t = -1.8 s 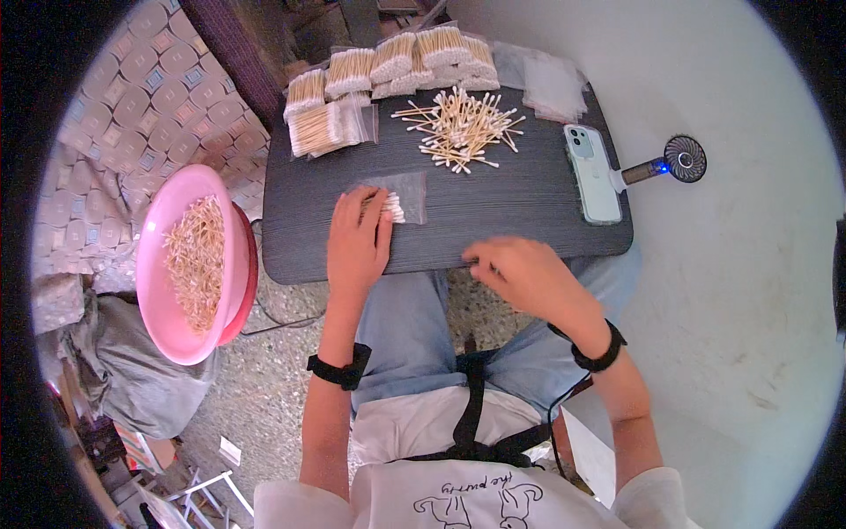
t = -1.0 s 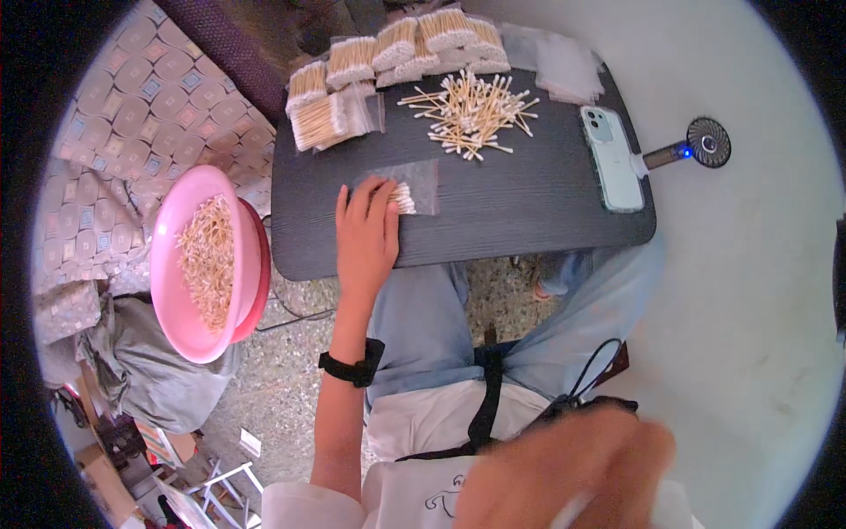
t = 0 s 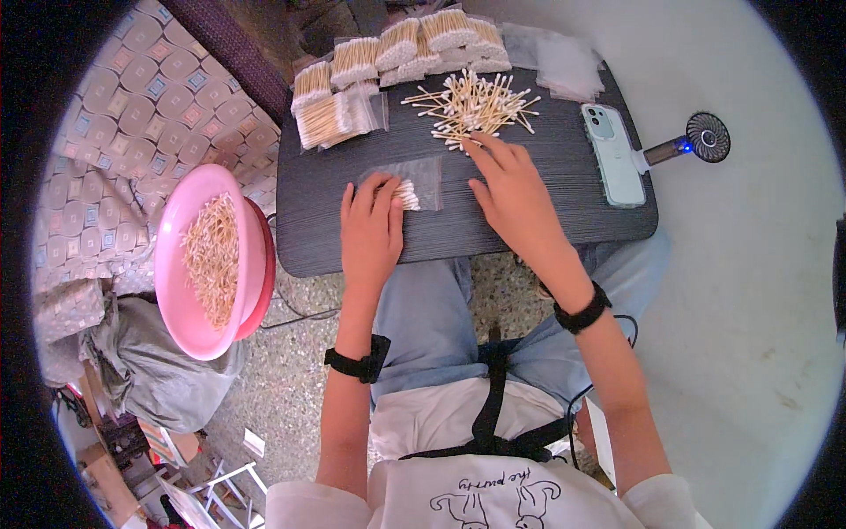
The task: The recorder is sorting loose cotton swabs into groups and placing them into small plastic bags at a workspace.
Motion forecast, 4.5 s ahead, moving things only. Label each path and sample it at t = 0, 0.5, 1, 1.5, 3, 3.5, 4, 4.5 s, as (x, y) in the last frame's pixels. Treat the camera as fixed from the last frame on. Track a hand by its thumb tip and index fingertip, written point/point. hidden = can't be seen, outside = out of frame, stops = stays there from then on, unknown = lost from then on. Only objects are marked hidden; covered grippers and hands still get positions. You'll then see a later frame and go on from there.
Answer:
small bunch of cotton swabs: hidden (461, 149) (488, 170) (496, 170) (505, 184) (513, 185) (515, 186) (514, 171)
right hand: (473, 182)/(467, 144) (478, 169)/(471, 144) (498, 180)/(504, 142) (499, 183)/(503, 146) (509, 153)/(514, 151) (529, 159)/(532, 159) (525, 169)/(528, 171) (539, 163)/(539, 156)

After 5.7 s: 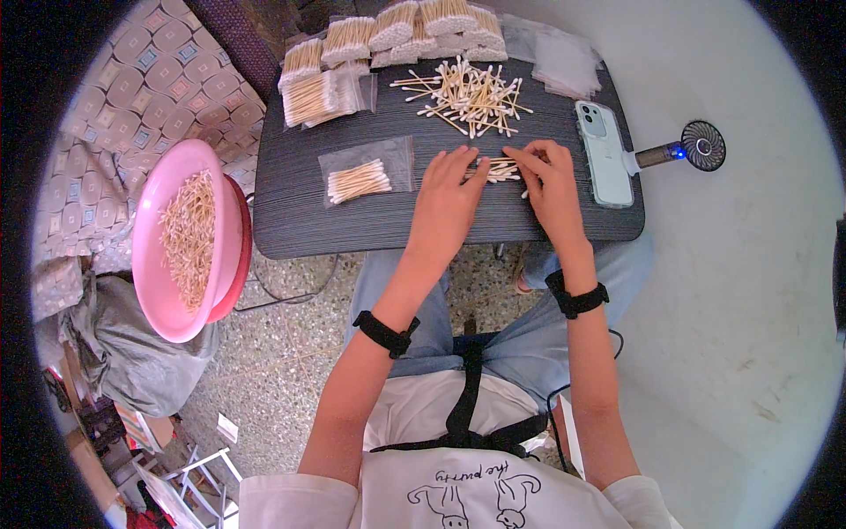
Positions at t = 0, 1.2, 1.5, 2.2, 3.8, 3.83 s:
right hand: (519, 169)/(508, 149) (552, 172)/(531, 147) (551, 191)/(545, 175) (507, 192)/(507, 150) (504, 177)/(500, 166) (504, 177)/(500, 165)

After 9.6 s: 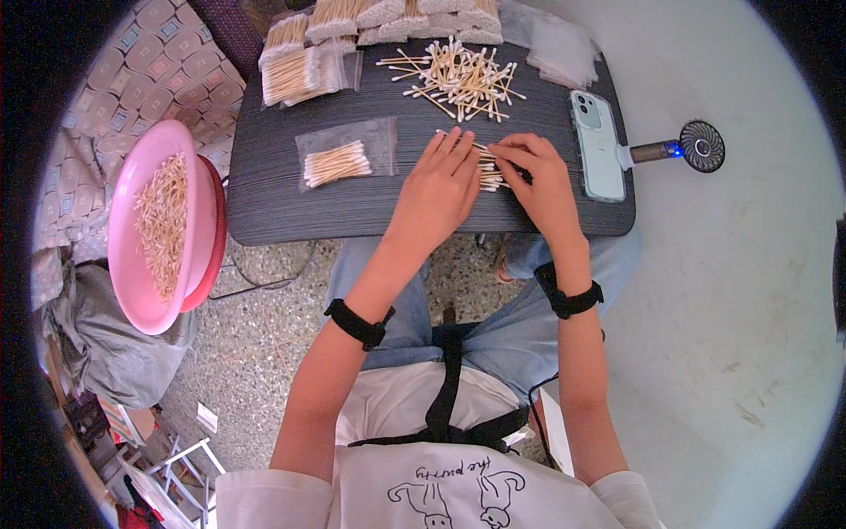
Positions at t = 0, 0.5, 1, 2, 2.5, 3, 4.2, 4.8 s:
left hand: (474, 174)/(474, 149) (475, 176)/(475, 145) (465, 167)/(467, 132) (453, 213)/(464, 172) (456, 204)/(464, 164) (457, 207)/(465, 169) (450, 182)/(466, 157) (454, 225)/(467, 183)
right hand: (499, 164)/(494, 150) (482, 183)/(490, 143) (490, 172)/(500, 135) (505, 199)/(499, 169) (505, 199)/(494, 170) (505, 197)/(497, 165) (497, 167)/(499, 159) (494, 210)/(493, 182)

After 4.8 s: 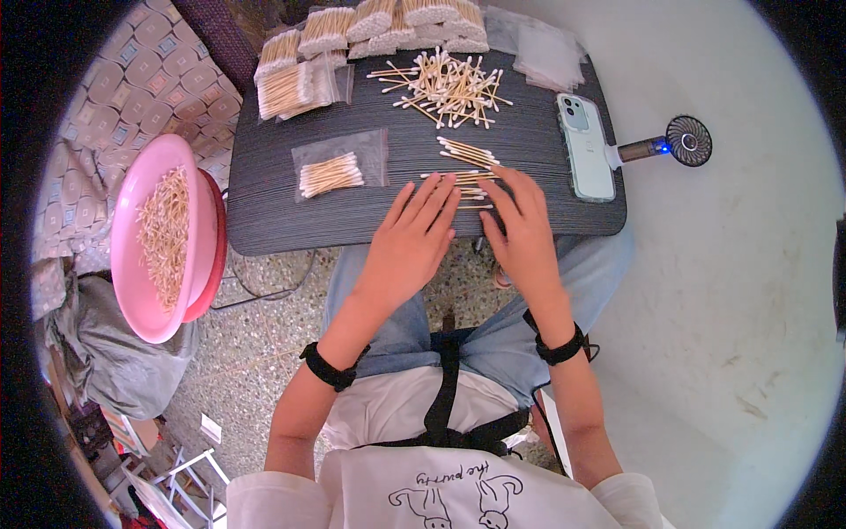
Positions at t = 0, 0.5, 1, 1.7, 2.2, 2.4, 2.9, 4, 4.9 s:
small clear plastic bag of cotton swabs: (340, 164) (340, 164) (340, 164) (340, 164) (340, 164) (340, 164) (340, 164) (340, 164) (361, 186)
small bunch of cotton swabs: (469, 176) (465, 179) (468, 172) (464, 179) (463, 185) (464, 190) (468, 189) (447, 233) (427, 185)
left hand: (447, 231)/(458, 190) (450, 223)/(450, 173) (455, 184)/(452, 141) (442, 149)/(448, 127) (449, 200)/(455, 157) (450, 205)/(456, 167) (449, 200)/(450, 188) (439, 218)/(435, 219) (390, 205)/(380, 179)
right hand: (485, 215)/(483, 188) (479, 224)/(479, 178) (479, 182)/(494, 139) (485, 161)/(487, 130) (473, 206)/(469, 162) (473, 209)/(466, 166) (477, 201)/(475, 184) (450, 240)/(456, 236) (439, 200)/(449, 202)

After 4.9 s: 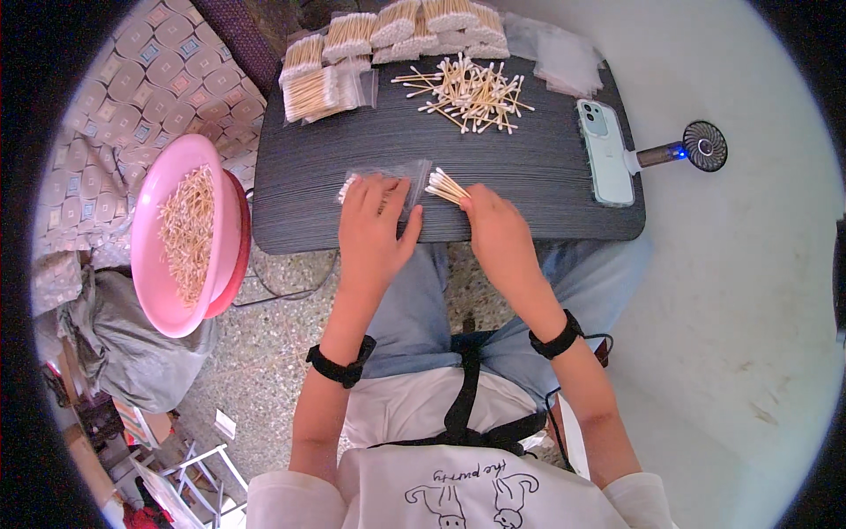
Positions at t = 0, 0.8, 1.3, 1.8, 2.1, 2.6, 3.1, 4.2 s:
small bunch of cotton swabs: (451, 189) (430, 196) (421, 196) (424, 195) (423, 196) (422, 196) (418, 195) hidden
left hand: (415, 208)/(405, 182) (405, 194)/(403, 183) (413, 205)/(412, 181) (412, 207)/(411, 182) (418, 210)/(417, 185) (430, 209)/(416, 184) (425, 194)/(412, 178) (404, 201)/(412, 177)
right hand: (463, 204)/(472, 206) (437, 209)/(449, 211) (423, 202)/(434, 208) (436, 210)/(438, 189) (437, 216)/(434, 194) (447, 192)/(435, 169) (437, 185)/(436, 180) (439, 186)/(437, 181)

